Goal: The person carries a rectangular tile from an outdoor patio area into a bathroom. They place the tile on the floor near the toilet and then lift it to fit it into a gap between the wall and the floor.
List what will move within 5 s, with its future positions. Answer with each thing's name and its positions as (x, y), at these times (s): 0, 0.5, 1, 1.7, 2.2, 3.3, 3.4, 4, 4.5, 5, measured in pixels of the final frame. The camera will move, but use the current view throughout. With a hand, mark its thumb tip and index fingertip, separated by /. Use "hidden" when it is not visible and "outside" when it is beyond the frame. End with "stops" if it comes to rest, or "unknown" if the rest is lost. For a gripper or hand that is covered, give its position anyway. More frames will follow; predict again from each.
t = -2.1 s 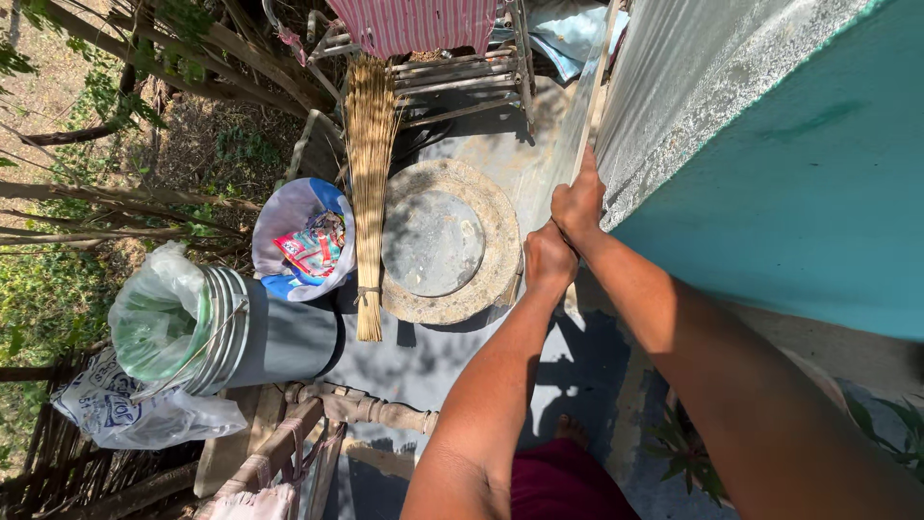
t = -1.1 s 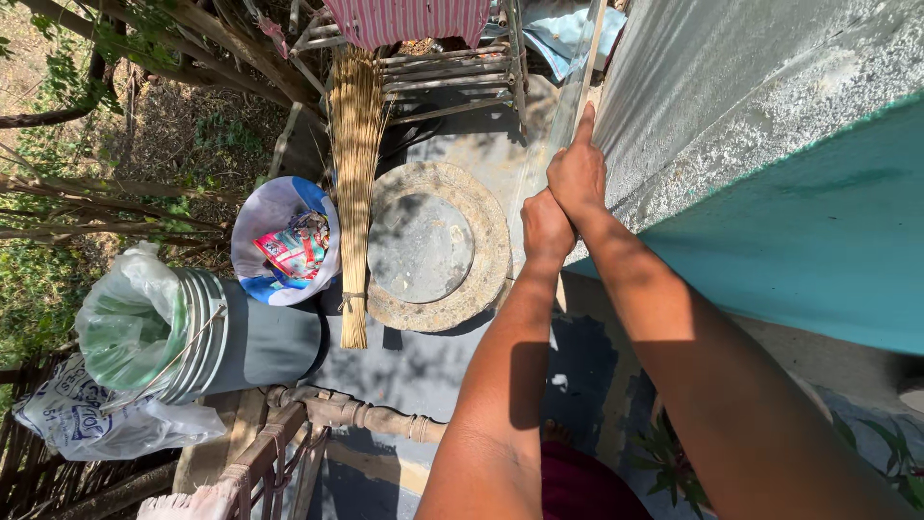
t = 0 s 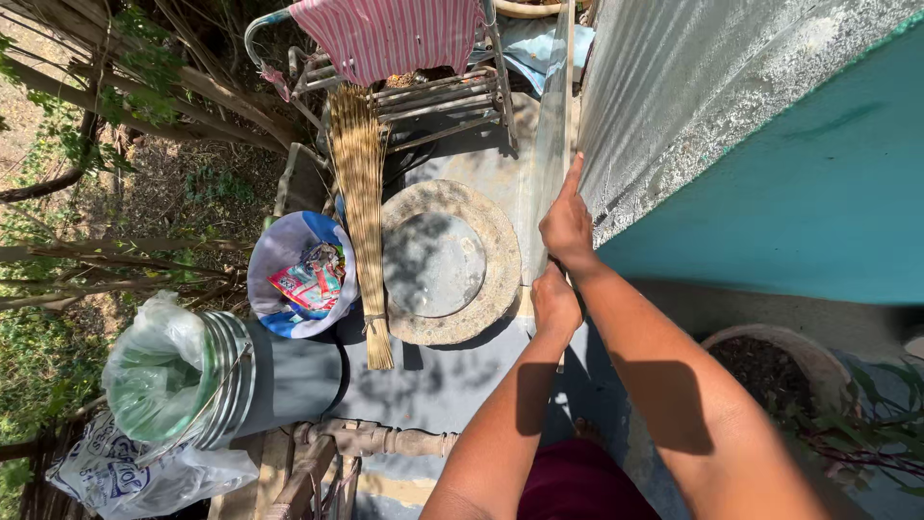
large grey rectangular tile: (557, 147) (561, 142) (566, 130) (573, 133) (567, 134) (579, 144) (579, 148) (587, 157) (588, 156) (572, 201)
left hand: (568, 275)/(558, 260) (572, 257)/(567, 260) (576, 249)/(571, 247) (582, 245)/(578, 242) (576, 226)/(573, 226) (608, 245)/(603, 244) (615, 247)/(607, 250) (654, 243)/(626, 237) (629, 288)/(603, 264) (547, 302)/(519, 252)
right hand: (556, 212)/(586, 156) (561, 202)/(583, 151) (568, 189)/(594, 138) (578, 181)/(601, 134) (571, 166)/(591, 118) (593, 176)/(592, 126) (585, 179)/(577, 134) (574, 193)/(560, 179) (577, 234)/(569, 221) (578, 256)/(557, 215)

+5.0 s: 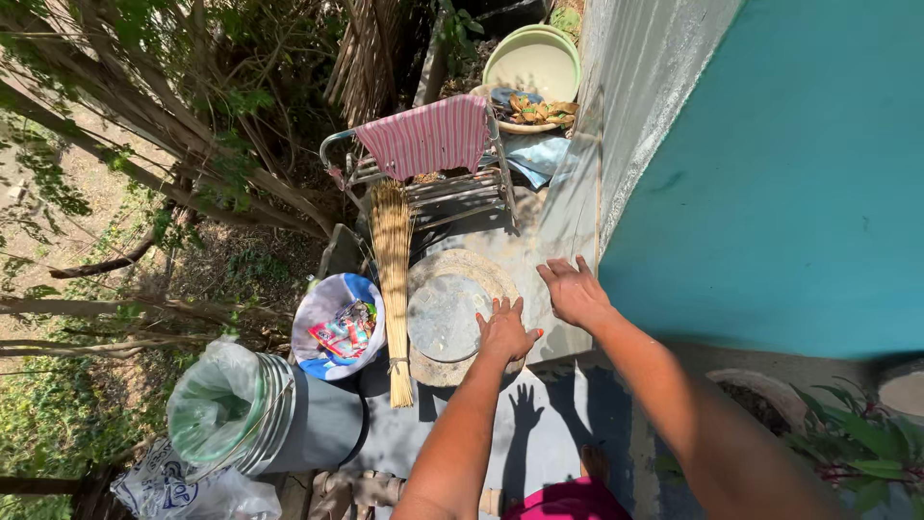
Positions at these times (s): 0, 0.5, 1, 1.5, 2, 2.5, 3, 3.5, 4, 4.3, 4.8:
left hand: (540, 334)/(518, 297) (553, 291)/(531, 238) (764, 330)/(750, 255) outside outside outside unknown
right hand: (562, 297)/(544, 267) (619, 252)/(594, 207) (905, 320)/(916, 248) outside unknown

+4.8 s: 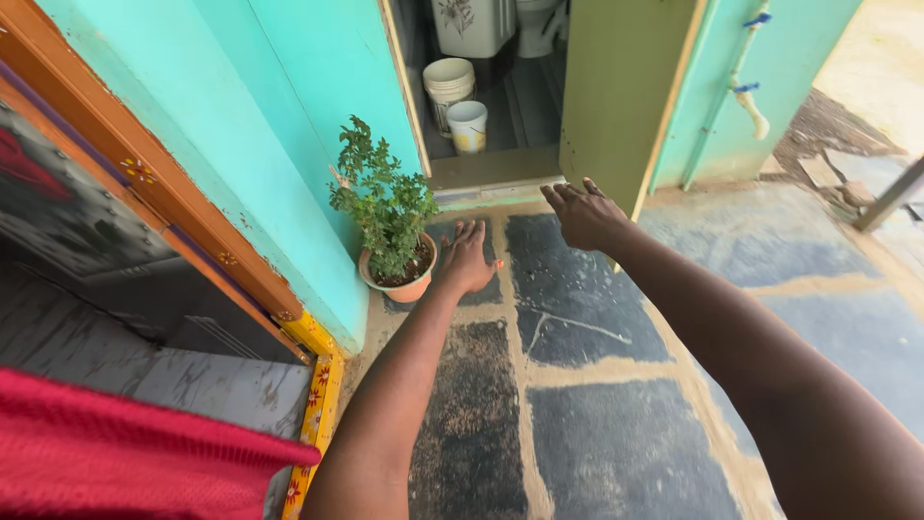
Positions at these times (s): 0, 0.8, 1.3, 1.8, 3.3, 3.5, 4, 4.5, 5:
left hand: (498, 267)/(479, 223) (467, 142)/(452, 114) (486, 95)/(469, 65) (481, 53)/(465, 29) outside outside outside outside outside
right hand: (572, 216)/(548, 182) (524, 96)/(509, 72) (529, 65)/(521, 32) (515, 25)/outside outside outside outside outside outside

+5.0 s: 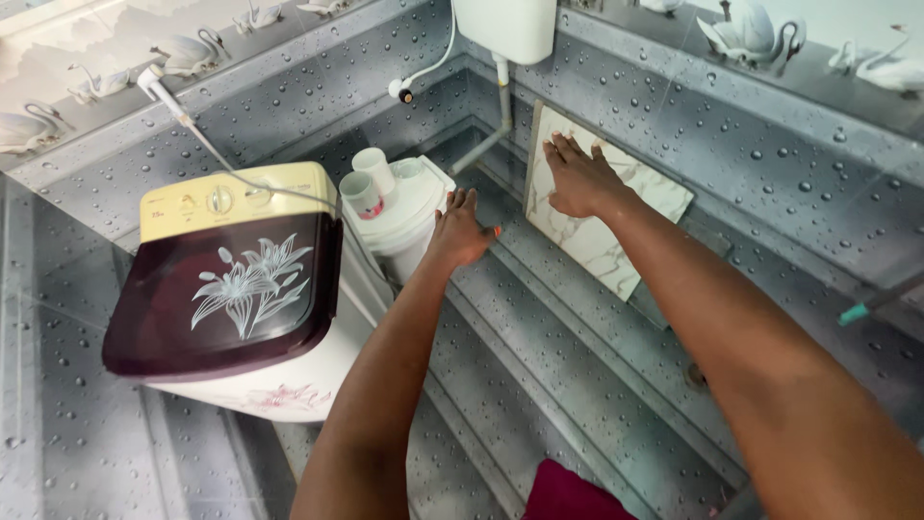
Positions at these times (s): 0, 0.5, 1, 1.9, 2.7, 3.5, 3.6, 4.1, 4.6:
left hand: (498, 232)/(469, 189) (521, 155)/(496, 117) (499, 115)/(480, 82) (568, 71)/(562, 42) (596, 94)/(602, 69) (566, 158)/(576, 141) (566, 161)/(577, 144) (573, 170)/(586, 147) (568, 168)/(587, 147)
right hand: (556, 200)/(551, 143) (562, 123)/(564, 75) (541, 93)/(542, 49) (620, 65)/(628, 25) (654, 109)/(672, 74) (601, 188)/(622, 172) (597, 192)/(616, 176) (605, 191)/(624, 174) (608, 188)/(626, 168)

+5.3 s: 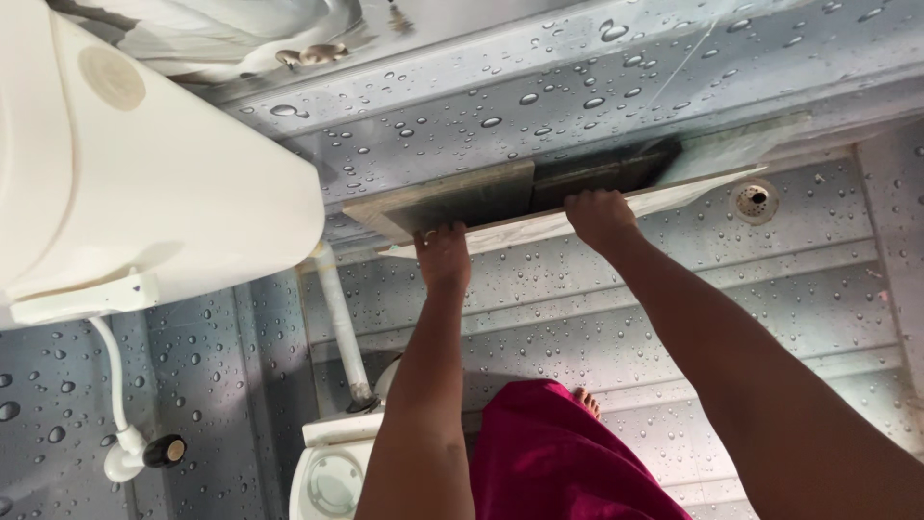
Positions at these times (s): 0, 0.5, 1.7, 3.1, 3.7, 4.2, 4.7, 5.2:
white marble-patterned tile: (549, 222) (549, 227) (727, 226) (867, 230) (834, 245) (840, 278) (843, 309) (823, 332)
left hand: (455, 241)/(457, 235) (434, 248)/(435, 251) (654, 265)/(647, 270) outside (832, 244)/(804, 232) (886, 288)/(868, 275) outside/(901, 322) (920, 380)/(897, 366)
right hand: (582, 214)/(584, 210) (582, 214)/(584, 212) (805, 221)/(793, 214) (903, 235)/outside outside outside outside outside

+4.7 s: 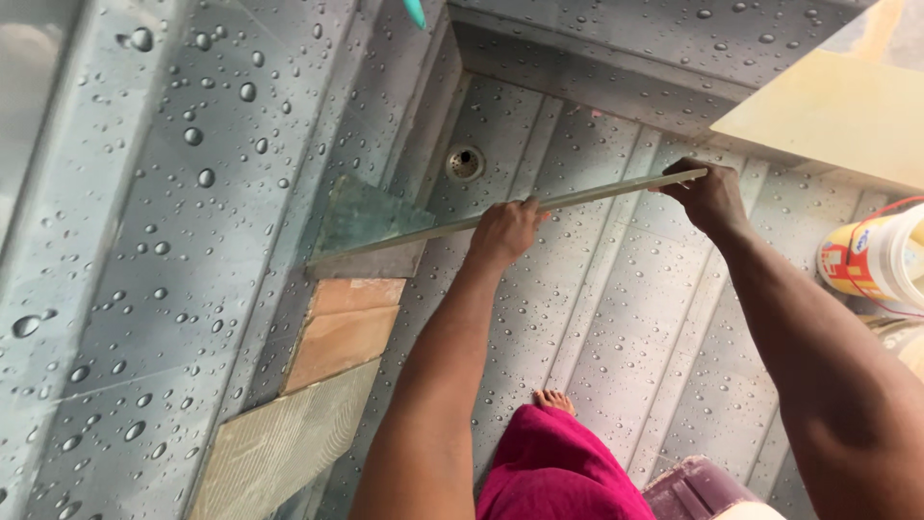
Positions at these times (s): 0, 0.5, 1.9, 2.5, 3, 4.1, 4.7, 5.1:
white marble-patterned tile: (531, 211) (557, 222) (562, 214) (553, 190) (558, 186) (687, 187) (888, 161) (921, 183)
left hand: (547, 212)/(533, 210) (592, 219)/(580, 219) (592, 215)/(577, 201) (421, 199)/(416, 200) (422, 198)/(425, 198) (522, 205)/(513, 197) (842, 174)/(829, 172) outside
right hand: (656, 185)/(664, 178) (692, 212)/(700, 207) (606, 211)/(609, 160) (617, 181)/(628, 147) (456, 202)/(452, 188) (583, 196)/(585, 184) (841, 180)/outside (863, 221)/(879, 210)

